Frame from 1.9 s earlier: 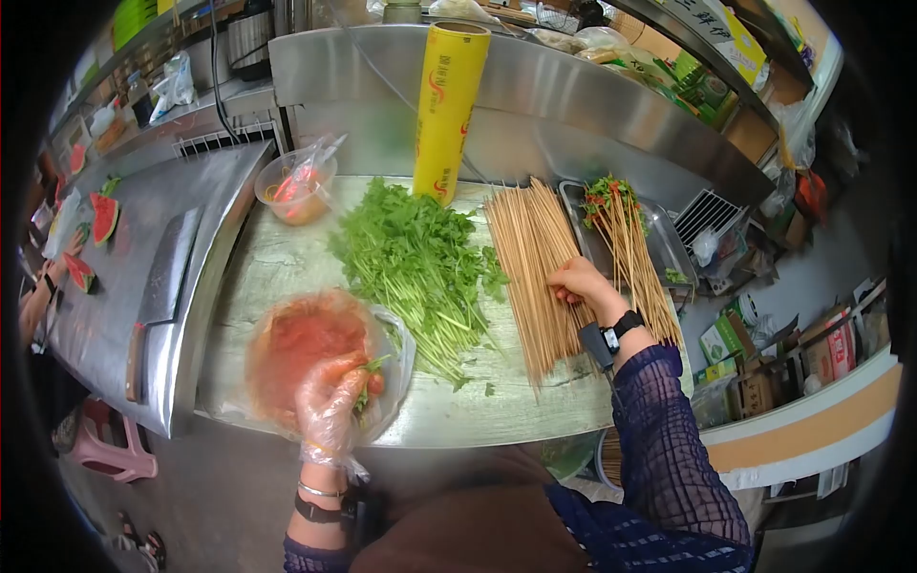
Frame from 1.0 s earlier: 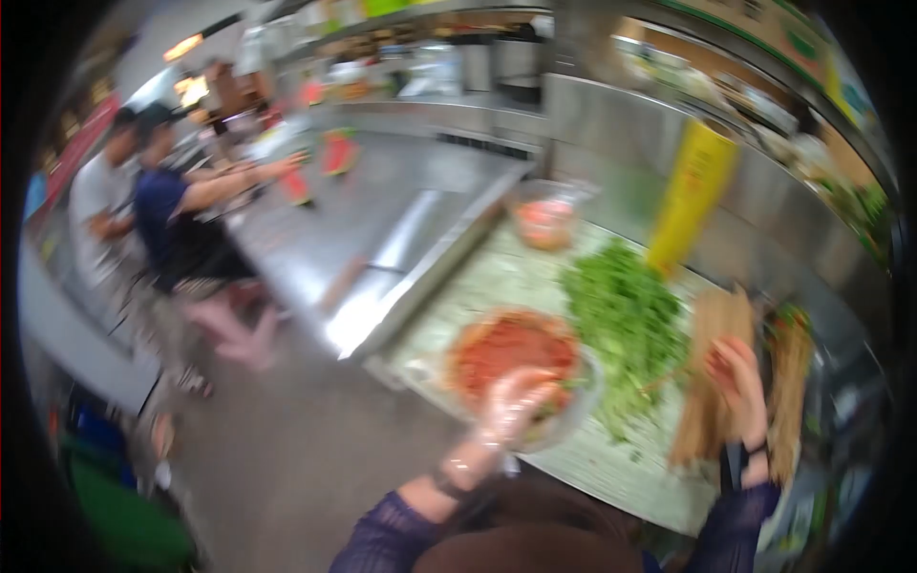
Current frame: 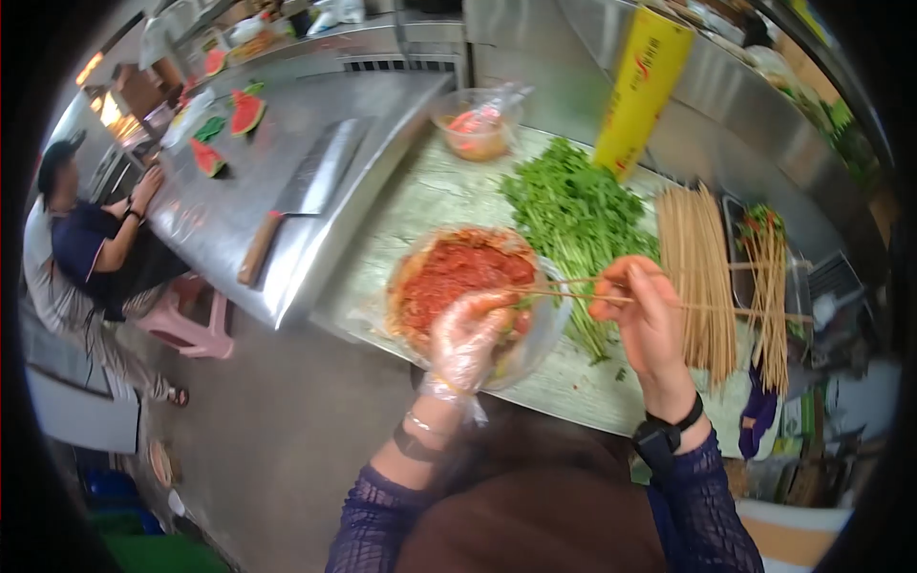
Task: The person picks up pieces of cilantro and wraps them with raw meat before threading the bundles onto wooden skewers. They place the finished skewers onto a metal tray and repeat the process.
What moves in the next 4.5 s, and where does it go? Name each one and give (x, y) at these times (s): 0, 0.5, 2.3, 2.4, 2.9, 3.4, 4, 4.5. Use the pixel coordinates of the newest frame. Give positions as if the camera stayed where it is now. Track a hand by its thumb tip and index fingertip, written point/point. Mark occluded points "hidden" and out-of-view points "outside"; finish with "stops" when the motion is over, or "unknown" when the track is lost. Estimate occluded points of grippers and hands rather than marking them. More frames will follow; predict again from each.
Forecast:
meat and cilantro bundle: (516, 307) (517, 310) (503, 274) (512, 265) (519, 260) (519, 265) (506, 269) (790, 214)
pair of wooden skewers: (652, 304) (669, 284) (604, 354) (589, 347) (591, 348) (562, 367) (618, 329) (798, 298)
left hand: (513, 312)/(512, 300) (513, 318)/(511, 308) (460, 293)/(474, 275) (461, 291)/(475, 270) (465, 292)/(475, 274) (472, 292)/(481, 274) (465, 288)/(475, 269) (472, 298)/(471, 260)
right hand: (639, 266)/(614, 272) (640, 267)/(616, 278) (577, 323)/(555, 324) (571, 322)/(548, 323) (572, 323)/(552, 321) (537, 340)/(521, 333) (645, 327)/(627, 322) (811, 300)/(805, 284)

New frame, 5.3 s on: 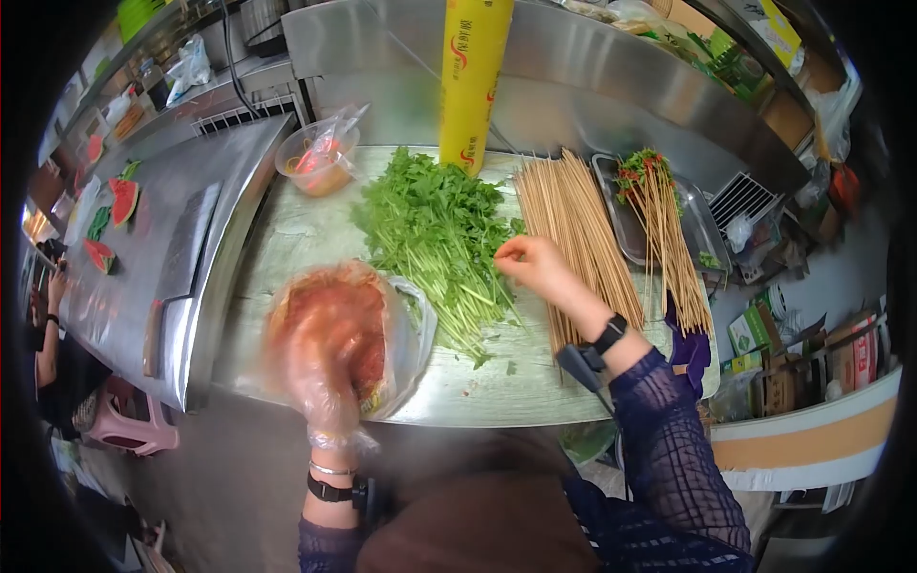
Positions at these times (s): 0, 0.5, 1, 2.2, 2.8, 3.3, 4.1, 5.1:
cilantro sprig: (512, 241) (534, 241) (504, 273) (510, 275) (419, 354) (385, 356) (412, 369) (454, 386)
left hand: (316, 341)/(316, 310) (315, 339)/(321, 313) (317, 338)/(324, 312) (321, 339)/(331, 319) (410, 369)/(407, 354) (379, 361)/(383, 352) (398, 387)/(391, 376) (376, 305)/(369, 305)
right hand: (501, 263)/(505, 259) (536, 225)/(524, 230) (482, 259)/(493, 266) (517, 260)/(503, 251) (420, 339)/(413, 333) (406, 356)/(401, 346) (422, 383)/(412, 365) (465, 388)/(469, 379)

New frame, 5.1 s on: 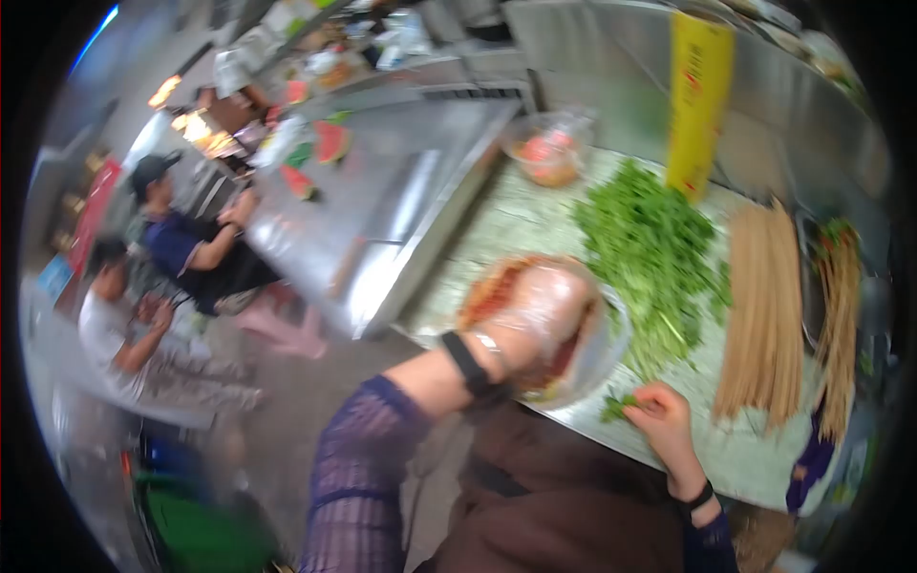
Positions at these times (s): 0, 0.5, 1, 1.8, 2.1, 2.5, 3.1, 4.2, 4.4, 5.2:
cilantro sprig: (619, 407) (612, 410) (609, 411) (603, 409) (606, 409) (610, 407) (608, 411) (619, 402) (591, 391) (571, 344)
piece of raw meat: hidden (521, 294) (492, 312) (491, 310) (515, 307) (507, 317) (511, 316) (529, 312) (542, 332) (555, 340)
left hand: (584, 309)/(577, 307) (532, 300)/(530, 297) (517, 325)/(502, 323) (509, 317)/(503, 307) (533, 324)/(528, 309) (509, 314)/(514, 312) (523, 319)/(521, 305) (535, 325)/(537, 313) (537, 323)/(548, 325) (551, 353)/(561, 337)
right hand: (627, 413)/(635, 405) (624, 417)/(631, 409) (622, 418)/(628, 411) (615, 415)/(619, 406) (618, 415)/(620, 406) (619, 415)/(626, 406) (619, 417)/(624, 406) (632, 410)/(634, 398) (613, 397)/(612, 386) (639, 327)/(642, 314)

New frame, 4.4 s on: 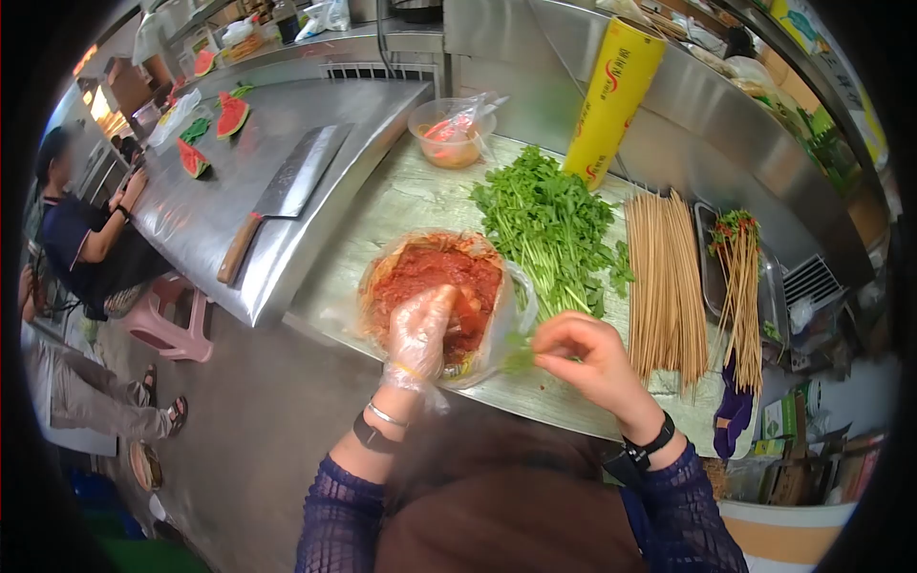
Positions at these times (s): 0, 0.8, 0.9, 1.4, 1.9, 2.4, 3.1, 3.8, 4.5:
cilantro sprig: (520, 357) (488, 315) (488, 316) (488, 313) (484, 310) (458, 286) (493, 310) (487, 308) (463, 284)
piece of raw meat: (458, 304) (472, 312) (476, 314) (469, 311) (463, 307) (446, 293) (480, 307) (477, 304) (456, 290)
pair of wooden skewers: hidden hidden hidden hidden (682, 277) (594, 294) (625, 273) (643, 275) (635, 343)
left hand: (454, 295)/(463, 297) (469, 325)/(476, 309) (474, 324)/(481, 306) (472, 324)/(478, 306) (465, 319)/(475, 299) (447, 301)/(454, 279) (477, 317)/(487, 300) (470, 305)/(483, 293) (444, 300)/(453, 281)
right hand: (543, 361)/(541, 350) (558, 294)/(560, 282) (617, 276)/(619, 266) (680, 283)/(684, 284) (680, 266)/(684, 276) (549, 309)/(539, 307) (592, 261)/(569, 270) (588, 264)/(567, 275) (571, 306)/(548, 309)

